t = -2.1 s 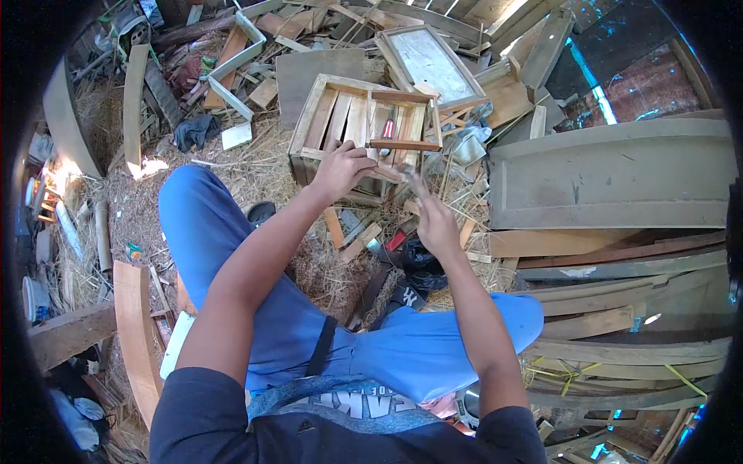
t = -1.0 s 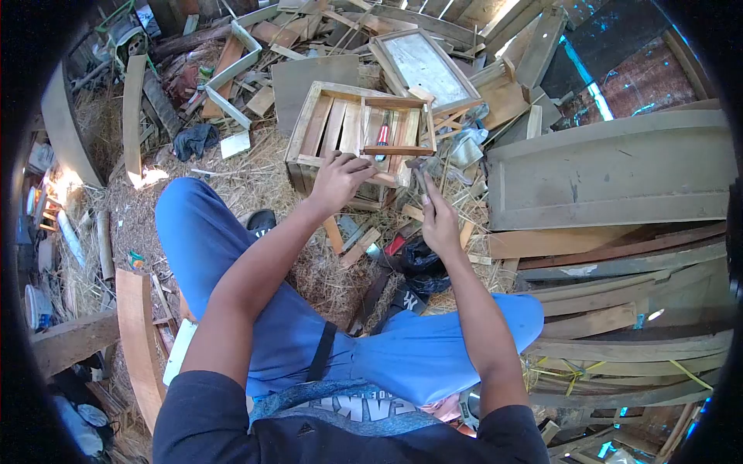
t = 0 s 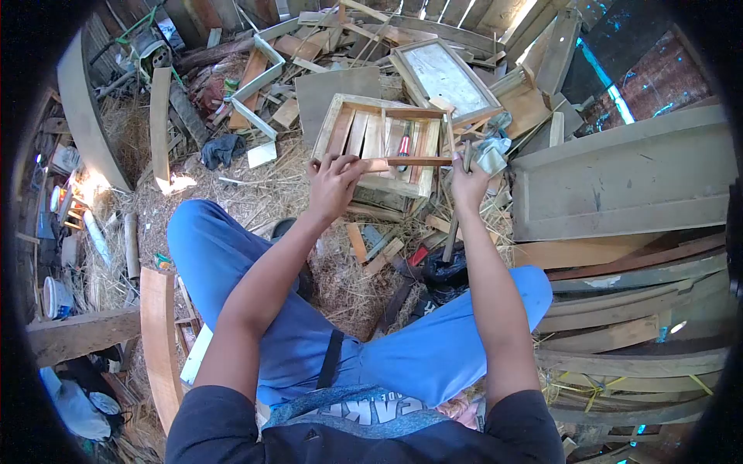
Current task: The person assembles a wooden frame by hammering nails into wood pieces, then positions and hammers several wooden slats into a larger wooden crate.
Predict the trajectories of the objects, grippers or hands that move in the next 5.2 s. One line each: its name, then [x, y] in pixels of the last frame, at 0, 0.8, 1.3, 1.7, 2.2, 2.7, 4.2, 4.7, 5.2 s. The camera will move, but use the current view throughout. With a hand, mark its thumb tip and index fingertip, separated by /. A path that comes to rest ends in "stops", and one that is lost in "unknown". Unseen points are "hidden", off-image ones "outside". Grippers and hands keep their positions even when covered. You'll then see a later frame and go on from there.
claw hammer: [459, 203] [460, 186] [476, 183] [470, 180] [466, 176] [465, 167] [439, 120] [407, 158] [365, 135]
small wooden frame with white slat: [418, 137] [420, 135] [425, 148] [421, 153] [418, 155] [419, 154] [391, 126] [394, 118] [396, 122]
short brown wooden slat: [367, 166] [351, 155] [352, 155] [364, 169] [373, 179] [375, 178] [305, 160] stops
left hand: [356, 174]/[368, 160] [348, 165]/[349, 152] [350, 165]/[348, 151] [364, 179]/[363, 163] [372, 190]/[375, 174] [372, 185]/[380, 169] [307, 167]/[295, 157] stops
right hand: [455, 152]/[458, 157] [455, 144]/[459, 137] [467, 148]/[471, 135] [455, 155]/[460, 140] [451, 155]/[454, 138] [448, 157]/[454, 141] [425, 104]/[439, 89] [392, 117]/[394, 126] [352, 133]/[370, 142]

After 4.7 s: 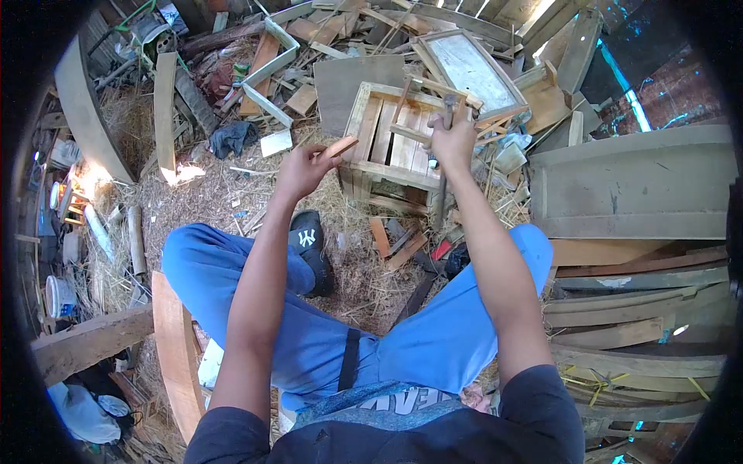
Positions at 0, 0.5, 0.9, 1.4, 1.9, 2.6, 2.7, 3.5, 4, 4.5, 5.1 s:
claw hammer: [445, 157] [397, 128] [467, 166] [479, 229] [478, 240] [468, 186] [467, 186] [477, 196] hidden hidden [475, 202]
small wooden frame with white slat: [434, 114] [431, 117] [447, 106] [470, 139] [486, 152] [440, 141] [442, 140] [443, 159] [448, 158] [449, 155] [452, 148]
short brown wooden slat: [337, 148] [335, 147] [357, 141] [395, 156] [425, 169] [425, 185] [426, 185] [438, 197] [441, 196] [442, 195] [436, 193]
left hand: [339, 158]/[323, 146] [335, 158]/[318, 146] [358, 150]/[343, 140] [395, 172]/[381, 160] [425, 180]/[412, 173] [424, 193]/[414, 189] [425, 193]/[415, 189] [435, 207]/[429, 203] [438, 207]/[428, 199] [440, 205]/[433, 204] [430, 200]/[422, 184]
right hand: [432, 113]/[431, 121] [384, 126]/[401, 135] [458, 107]/[459, 115] [481, 183]/[480, 173] [494, 179]/[489, 185] [457, 183]/[460, 176] [457, 187]/[459, 179] [463, 202]/[462, 188] [459, 199]/[460, 189] [455, 194]/[457, 188] [457, 193]/[461, 189]

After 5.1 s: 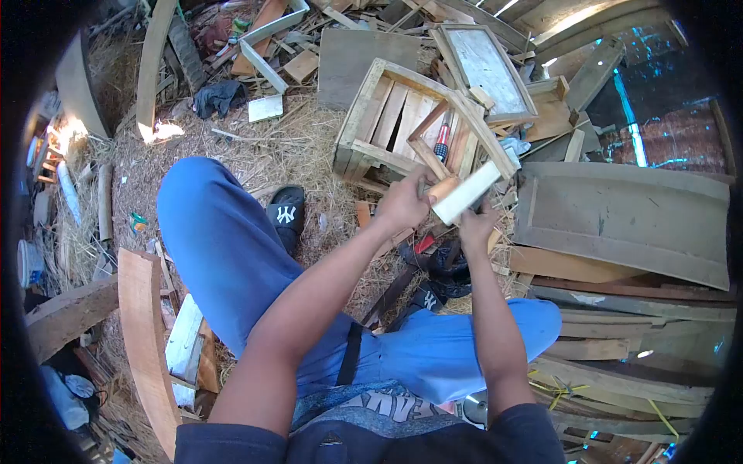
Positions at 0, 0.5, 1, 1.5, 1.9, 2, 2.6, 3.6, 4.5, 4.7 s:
claw hammer: [476, 205] [461, 204] [455, 201] [449, 196] [449, 198] [450, 197] [454, 199] [460, 208] [445, 201] [451, 206]
short brown wooden slat: [440, 190] [431, 181] [421, 172] [420, 168] [420, 171] [420, 170] [425, 172] [420, 172] stops
left hand: [433, 197]/[426, 179] [424, 190]/[433, 174] [420, 176]/[430, 168] [415, 176]/[418, 165] [422, 177]/[426, 165] [423, 177]/[427, 165] [428, 175]/[434, 160] [425, 173]/[430, 162] [420, 175]/[424, 166] [423, 176]/[422, 167]
right hand: [460, 193]/[463, 189] [446, 190]/[454, 196] [447, 204]/[450, 195] [440, 191]/[439, 193] [442, 192]/[440, 193] [442, 191]/[441, 192] [446, 193]/[445, 192] [451, 199]/[464, 185] [440, 202]/[448, 191] [444, 197]/[452, 191]

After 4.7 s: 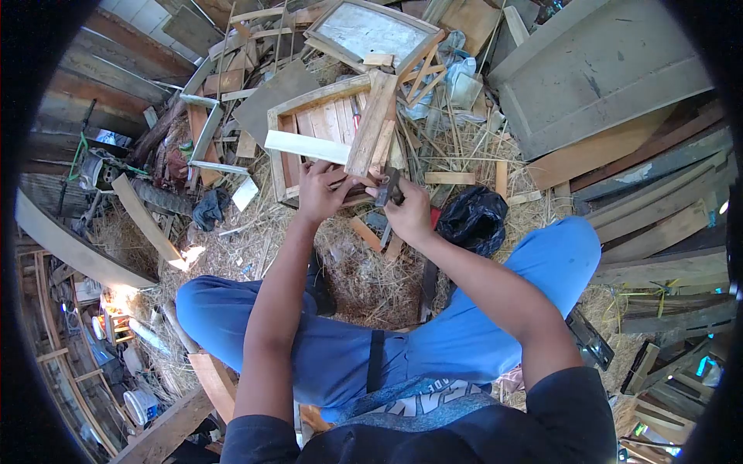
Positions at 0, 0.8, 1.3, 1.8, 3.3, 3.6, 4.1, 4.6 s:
claw hammer: [389, 188] [388, 172] [381, 170] [380, 168] [436, 181] [440, 187] [433, 186] [432, 184]
small wooden frame with white slat: [373, 128] [365, 128] [363, 126] stops
right hand: [374, 186]/[381, 174] [368, 179]/[372, 169] [387, 179]/[388, 172] [382, 176]/[375, 166] [418, 174]/[415, 165] [416, 181]/[400, 151] [409, 185]/[386, 153] [409, 182]/[387, 151]

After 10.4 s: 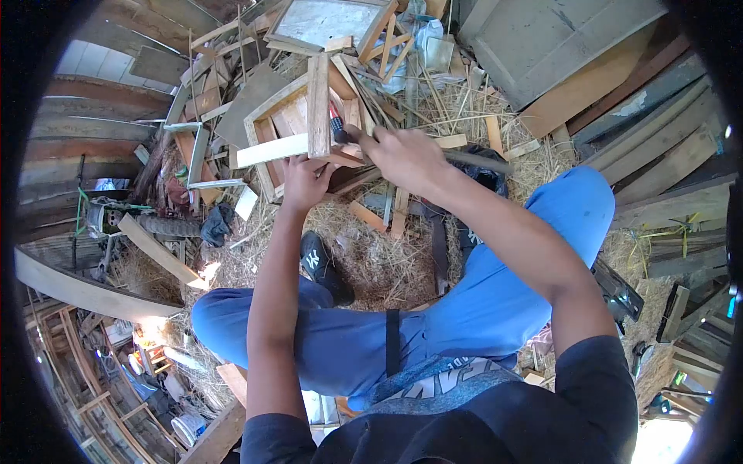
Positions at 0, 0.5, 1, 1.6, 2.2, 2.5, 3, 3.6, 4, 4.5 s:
claw hammer: [409, 148] [408, 151] [411, 151] [362, 118] [406, 173] [408, 184] [397, 182] [363, 174] [362, 180] [401, 126]
small wooden frame with white slat: [327, 111] [325, 112] [324, 110] [327, 104] [351, 99] [358, 94] [350, 98] [327, 106] stops
short brown wooden slat: [327, 166] [328, 166] [329, 165] [326, 166] [334, 155] [331, 155] [335, 150] [321, 158] [326, 162] [326, 169]
left hand: [334, 164]/[332, 156] [335, 164]/[333, 156] [336, 161]/[332, 155] [338, 160]/[332, 149] [339, 160]/[326, 146] [328, 163]/[313, 148] [311, 153]/[302, 141] [328, 165]/[317, 148] [339, 173]/[336, 155] [346, 171]/[338, 158]
right hand: [380, 149]/[360, 127] [382, 153]/[358, 130] [384, 151]/[356, 126] [331, 157]/[351, 118] [356, 134]/[361, 125] [363, 147]/[367, 139] [355, 147]/[364, 141] [328, 161]/[338, 151] [325, 156]/[332, 150] [359, 63]/[368, 69]

